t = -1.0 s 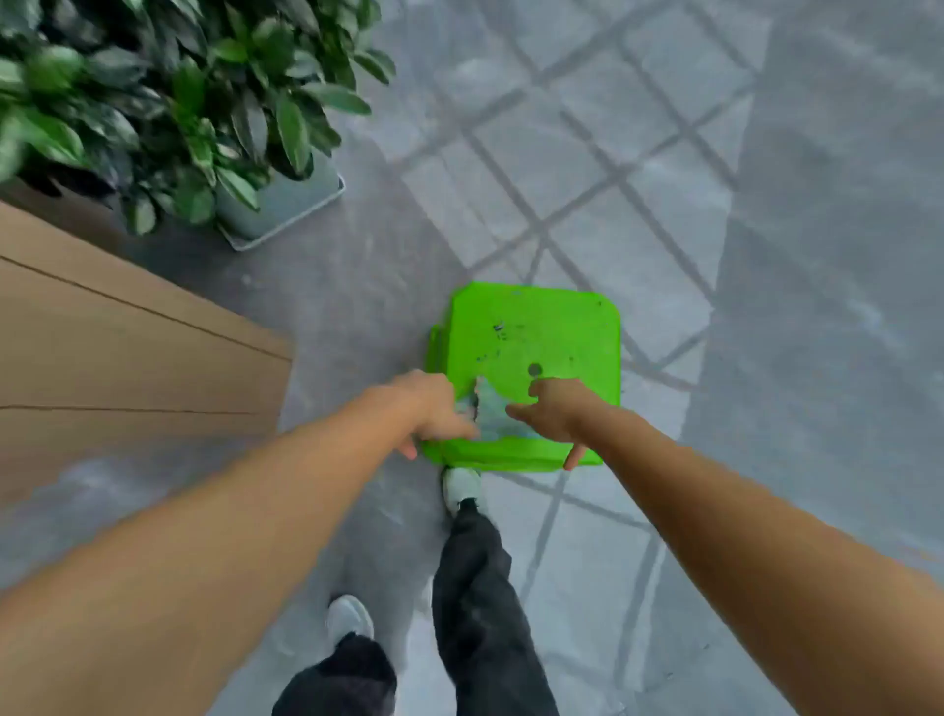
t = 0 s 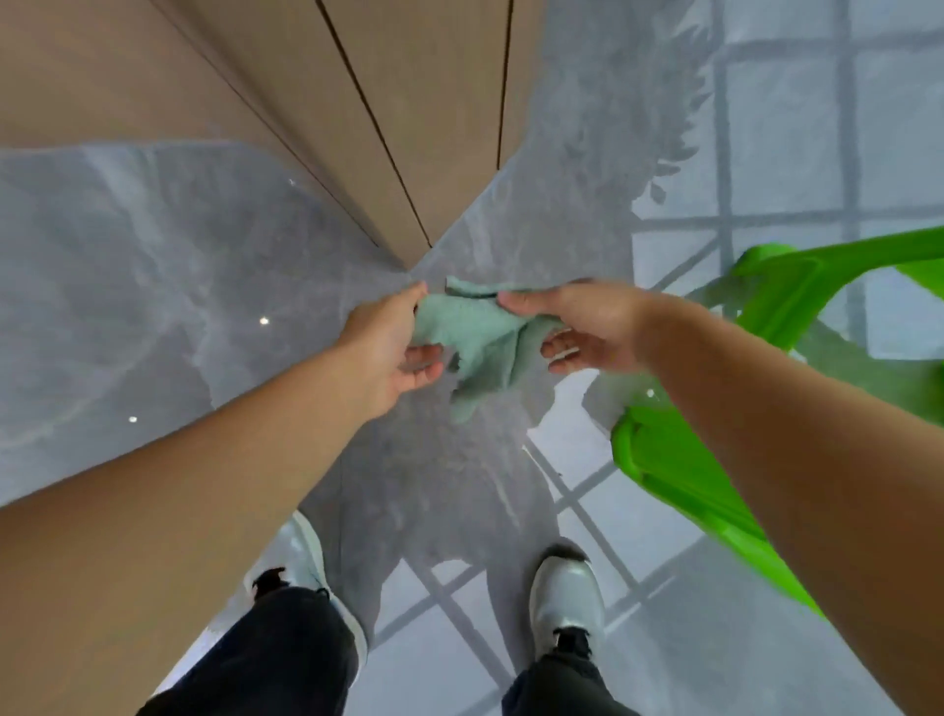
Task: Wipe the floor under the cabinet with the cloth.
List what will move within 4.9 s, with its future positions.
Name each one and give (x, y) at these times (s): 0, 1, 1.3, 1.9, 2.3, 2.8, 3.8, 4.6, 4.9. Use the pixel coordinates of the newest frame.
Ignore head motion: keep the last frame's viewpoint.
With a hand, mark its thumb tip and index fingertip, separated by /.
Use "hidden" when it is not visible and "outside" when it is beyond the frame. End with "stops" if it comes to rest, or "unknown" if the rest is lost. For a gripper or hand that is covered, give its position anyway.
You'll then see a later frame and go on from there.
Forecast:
green and pink cloth: (481, 340) (554, 160) (380, 301) (546, 161) (377, 301) (209, 179) (7, 202) (315, 265) (345, 294)
left hand: (422, 280)/(436, 302) (363, 315)/(323, 286) (358, 324)/(322, 286) (359, 310)/(322, 283) (283, 332)/(243, 315) (269, 333)/(215, 322) (279, 337)/(229, 323) (265, 333)/(213, 323) (266, 328)/(214, 321)
right hand: (493, 305)/(508, 322) (532, 175)/(569, 132) (370, 362)/(370, 305) (528, 200)/(565, 159) (383, 347)/(381, 296) (210, 225)/(215, 156) (35, 228)/outside (336, 318)/(315, 250) (377, 337)/(340, 273)

